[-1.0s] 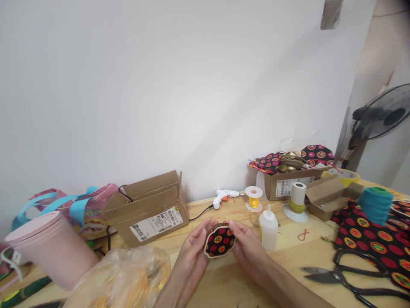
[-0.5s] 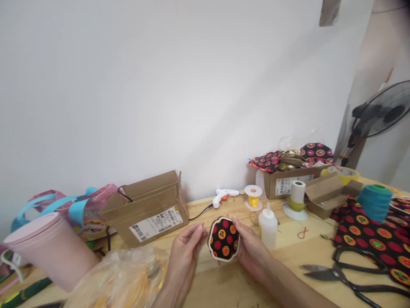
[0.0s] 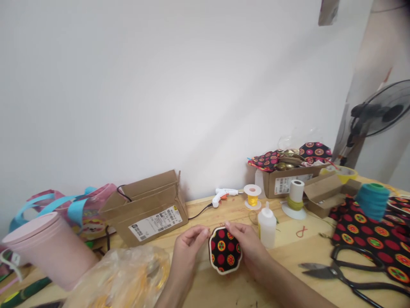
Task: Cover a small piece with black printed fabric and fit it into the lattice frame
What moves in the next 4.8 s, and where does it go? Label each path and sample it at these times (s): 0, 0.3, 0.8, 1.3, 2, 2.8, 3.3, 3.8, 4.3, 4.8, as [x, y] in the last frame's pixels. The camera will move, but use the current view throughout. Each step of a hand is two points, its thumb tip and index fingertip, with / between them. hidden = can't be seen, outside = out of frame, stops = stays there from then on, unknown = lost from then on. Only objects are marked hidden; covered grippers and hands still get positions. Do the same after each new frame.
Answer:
wooden lattice frame with black printed fabric insert: [225, 250] [226, 257] [225, 256] [225, 254] [226, 243] [218, 225] [211, 233] [211, 238] [215, 240] [224, 253]
left hand: [207, 230]/[209, 230] [206, 234]/[205, 241] [201, 226]/[203, 241] [199, 225]/[198, 240] [216, 233]/[220, 224] [212, 229]/[212, 220] [210, 230]/[206, 216] [199, 228]/[216, 221] [203, 227]/[224, 221] [211, 239]/[223, 231]
right hand: [225, 221]/[221, 231] [220, 227]/[219, 237] [221, 226]/[221, 240] [223, 225]/[221, 236] [229, 216]/[224, 229] [228, 214]/[221, 227] [213, 250]/[204, 231] [227, 268]/[222, 228] [233, 264]/[227, 248] [230, 279]/[226, 226]

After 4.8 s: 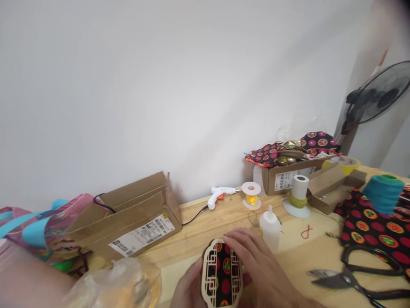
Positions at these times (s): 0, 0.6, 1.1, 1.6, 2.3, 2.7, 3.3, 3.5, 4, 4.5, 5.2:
left hand: [206, 257]/[220, 246] [207, 247]/[228, 247] [201, 244]/[231, 249] [204, 246]/[229, 246] [205, 247]/[230, 249] [208, 248]/[231, 250] [207, 247]/[230, 246] [207, 248]/[229, 244] [205, 246]/[229, 244] [206, 242]/[233, 249] [203, 243]/[233, 249]
right hand: [230, 303]/[222, 240] outside/[227, 238] [230, 302]/[226, 236] outside/[228, 233] outside/[227, 236] outside/[227, 237] outside/[229, 234] outside/[229, 233] outside/[229, 233] outside/[229, 233] outside/[228, 236]

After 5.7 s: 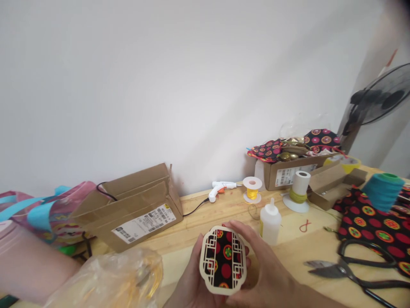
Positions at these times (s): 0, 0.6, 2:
wooden lattice frame with black printed fabric insert: [223, 260] [221, 262] [212, 249]
left hand: [204, 234]/[235, 239] [208, 230]/[234, 240] [198, 227]/[218, 226]
right hand: [229, 300]/[231, 225] [228, 300]/[227, 228] [226, 298]/[223, 224]

